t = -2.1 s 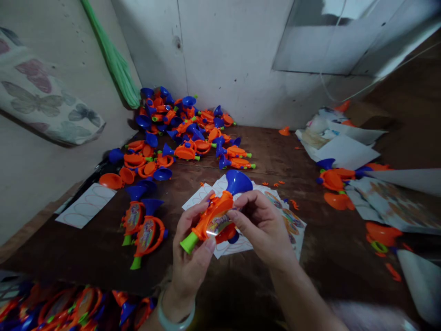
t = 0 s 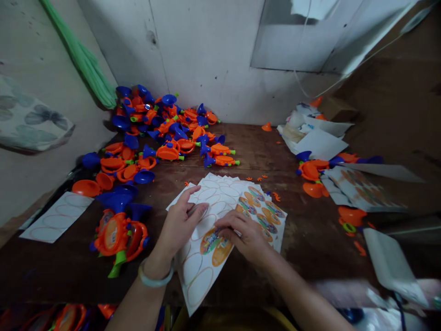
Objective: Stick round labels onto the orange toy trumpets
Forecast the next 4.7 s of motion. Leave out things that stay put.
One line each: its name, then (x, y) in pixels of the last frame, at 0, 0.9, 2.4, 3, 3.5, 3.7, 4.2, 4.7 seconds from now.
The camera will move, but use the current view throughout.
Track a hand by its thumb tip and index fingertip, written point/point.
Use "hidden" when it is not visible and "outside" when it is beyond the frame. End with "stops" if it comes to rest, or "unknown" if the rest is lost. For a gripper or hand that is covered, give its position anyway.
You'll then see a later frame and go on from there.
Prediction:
orange toy trumpet with blue bell: (223, 161) (223, 161) (221, 159) (193, 206) stops
nearly empty white label sheet: (204, 255) (205, 241) (217, 204) (216, 219) stops
colorful oval cartoon label: (211, 241) hidden hidden (245, 154) (232, 165) (232, 167) (231, 168) (233, 156)
orange oval label: (222, 251) (220, 239) (229, 141) (213, 211) (202, 210) (203, 209) (200, 210) (198, 213)
left hand: (207, 203)/(201, 190) (196, 198)/(191, 184) (216, 193)/(215, 184) (186, 215)/(176, 193) (201, 227)/(189, 213) (202, 221)/(189, 211) (194, 215)/(188, 212) (196, 219)/(189, 215)
right hand: (220, 227)/(213, 224) (233, 229)/(237, 207) (223, 165)/(229, 139) (222, 195)/(262, 156) (206, 206)/(247, 167) (206, 206)/(244, 166) (208, 202)/(247, 168) (211, 192)/(245, 159)

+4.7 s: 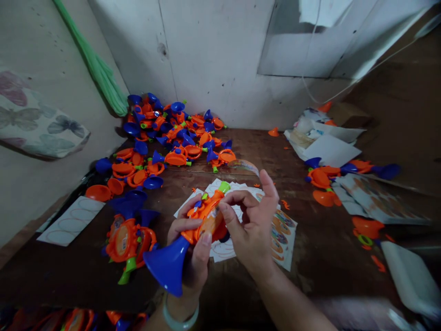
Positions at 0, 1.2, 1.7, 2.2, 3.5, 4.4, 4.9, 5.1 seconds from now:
orange toy trumpet with blue bell: (205, 219) (203, 218) (202, 219) (203, 218) hidden (144, 245) stops
white sheet of oval labels: (281, 236) (281, 236) (281, 236) (281, 236) (263, 292) (261, 283) (271, 287) (262, 260)
colorful oval cartoon label: (245, 166) (207, 229) (205, 229) (206, 228) hidden (144, 242) stops
left hand: (207, 230)/(200, 226) (203, 240)/(189, 201) (203, 240)/(190, 202) (201, 233)/(189, 204) unknown
right hand: (222, 203)/(257, 170) (214, 210)/(219, 208) (213, 212)/(216, 211) (212, 210)/(214, 210) (295, 302)/(290, 278) (291, 260)/(294, 253) (302, 269)/(308, 263) (296, 250)/(300, 245)

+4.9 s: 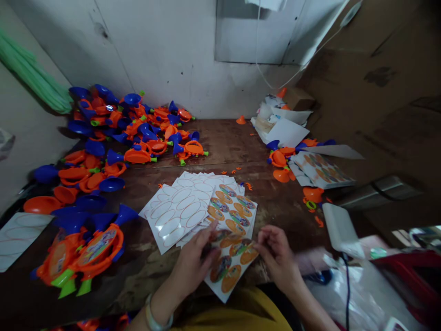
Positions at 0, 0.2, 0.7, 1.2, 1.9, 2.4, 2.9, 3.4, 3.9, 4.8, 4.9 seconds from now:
orange toy trumpet with blue bell: (193, 149) (193, 149) (193, 149) (193, 149) (193, 149) (193, 149) (193, 149) (188, 148) (170, 209) (161, 211) (161, 211)
white sheet of oval labels: (231, 258) (218, 237) (208, 217) (193, 214) (183, 221) (180, 223) (192, 213) (189, 210) (182, 227) stops
colorful oval cartoon label: hidden (197, 250) (186, 216) (177, 214) (149, 305) hidden hidden hidden (201, 121) (196, 151) (195, 151)
orange oval label: hidden (209, 250) (201, 214) (191, 209) (174, 224) (182, 205) (179, 187) (175, 170) (172, 154) (164, 210) (165, 210)
colorful oval cartoon label: hidden (223, 251) (216, 209) (206, 213) (192, 219) (183, 230) (188, 224) (186, 221) hidden hidden hidden
orange oval label: hidden (238, 250) (230, 203) (223, 208) (212, 215) (205, 223) (200, 228) (198, 226) (191, 228) stops
left hand: (213, 247)/(216, 222) (198, 230)/(197, 215) (186, 235)/(188, 225) (173, 232)/(182, 226) (148, 206)/(150, 216) (161, 208)/(163, 217) (174, 203)/(174, 200) (168, 199)/(165, 186) (165, 204)/(157, 203) (165, 224)/(147, 200) (164, 223)/(146, 200)
right hand: (256, 237)/(260, 231) (245, 222)/(249, 217) (228, 224)/(222, 218) (193, 221)/(188, 222) (168, 304)/(170, 310) (193, 219)/(178, 212) (184, 195)/(169, 184) (190, 155)/(185, 125) (179, 180)/(210, 127) (167, 207)/(202, 162) (167, 207)/(202, 162)

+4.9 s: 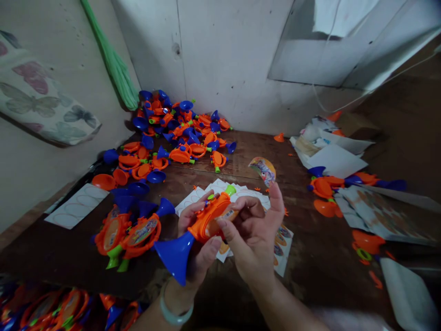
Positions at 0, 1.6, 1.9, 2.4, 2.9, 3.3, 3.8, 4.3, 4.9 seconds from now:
orange toy trumpet with blue bell: (211, 219) (217, 204) (200, 205) (202, 211) (203, 210) (203, 210) (201, 211) (201, 211) (199, 217)
colorful oval cartoon label: (263, 170) (261, 164) (187, 184) (204, 221) (207, 218) (206, 218) (205, 218) (204, 218) (202, 220)
orange oval label: (222, 221) (219, 207) hidden hidden hidden hidden hidden hidden hidden
left hand: (218, 234)/(199, 205) (208, 225)/(208, 203) (212, 234)/(191, 202) (202, 233)/(193, 202) (202, 227)/(195, 203) (202, 228)/(195, 203) (200, 227)/(193, 203) (198, 226)/(193, 205) (190, 230)/(183, 210)
right hand: (222, 218)/(268, 182) (230, 194)/(263, 170) (191, 258)/(215, 203) (208, 209)/(219, 205) (209, 209)/(219, 204) (209, 209)/(219, 204) (207, 209)/(218, 202) (207, 208)/(217, 203) (220, 190)/(235, 172)

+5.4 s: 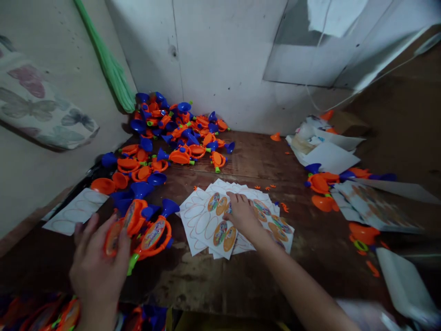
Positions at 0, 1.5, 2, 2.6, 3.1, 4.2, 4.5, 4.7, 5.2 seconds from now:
orange toy trumpet with blue bell: (218, 160) (218, 160) (218, 160) (218, 160) (218, 160) (206, 208) (211, 209) stops
white sheet of oval labels: (219, 223) (200, 223) (199, 214) (202, 215) (218, 212) (217, 240) stops
colorful oval cartoon label: (220, 234) (208, 236) (223, 176) hidden hidden (304, 154) (276, 156) (271, 163) (259, 165)
orange oval label: (230, 238) (221, 243) (219, 227) (221, 230) (235, 189) (250, 174) (236, 210) (229, 213) (225, 213)
left hand: (135, 231)/(125, 217) (201, 213)/(202, 201) (192, 207)/(186, 197) (199, 211)/(193, 200) (217, 209)/(203, 197) (199, 210)/(191, 197) unknown
right hand: (228, 213)/(224, 196) (226, 223)/(214, 224) (234, 224)/(237, 206) (233, 216)/(227, 209) (220, 177)/(226, 161) (252, 189)/(301, 159) (241, 204)/(293, 168) (228, 213)/(280, 174) (224, 211)/(271, 175)

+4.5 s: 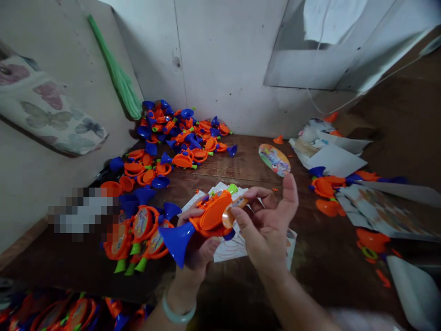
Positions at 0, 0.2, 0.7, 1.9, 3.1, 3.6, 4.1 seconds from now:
colorful oval cartoon label: (274, 160) (269, 167) (256, 168) (268, 157) (206, 221) stops
orange oval label: (233, 212) (226, 215) (222, 215) hidden hidden hidden hidden
right hand: (238, 207)/(287, 172) (225, 215)/(274, 178) (222, 214)/(266, 179) (232, 192)/(270, 170) (207, 214)/(224, 203) (207, 214)/(223, 203) (213, 204)/(229, 193)

